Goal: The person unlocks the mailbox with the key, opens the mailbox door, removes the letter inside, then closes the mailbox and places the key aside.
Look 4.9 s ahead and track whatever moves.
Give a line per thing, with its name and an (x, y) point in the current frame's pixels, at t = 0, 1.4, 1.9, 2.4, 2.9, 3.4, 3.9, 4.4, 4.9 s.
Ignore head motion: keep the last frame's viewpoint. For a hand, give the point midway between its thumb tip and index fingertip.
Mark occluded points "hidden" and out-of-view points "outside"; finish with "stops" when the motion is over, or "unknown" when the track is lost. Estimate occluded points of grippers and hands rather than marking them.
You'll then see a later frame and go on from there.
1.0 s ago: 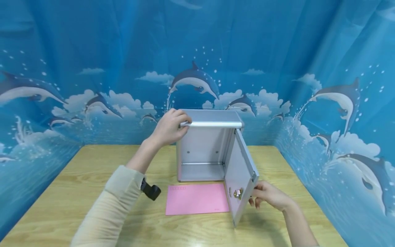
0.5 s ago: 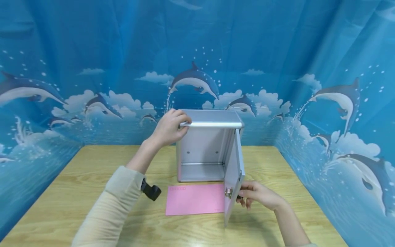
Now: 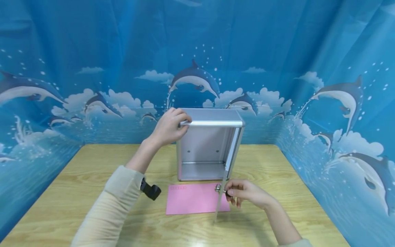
silver mailbox door with red lettering: (226, 176) (215, 167) (211, 163) (209, 159) (209, 156) stops
small key with black head: (227, 193) (207, 184) (201, 178) (196, 172) (193, 166) (191, 161) stops
right hand: (227, 194) (205, 184) (200, 178) (195, 173) (191, 168) (189, 164) stops

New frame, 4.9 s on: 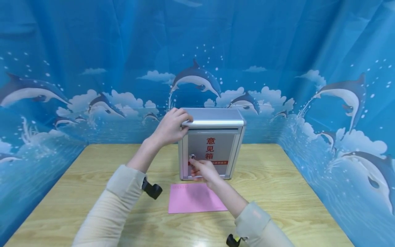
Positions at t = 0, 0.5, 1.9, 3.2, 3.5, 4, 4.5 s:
small key with black head: (193, 159) (193, 159) (191, 159) (191, 164) (191, 173) (201, 183) (224, 189)
right hand: (189, 163) (188, 164) (189, 161) (190, 169) (189, 173) (201, 183) (222, 189)

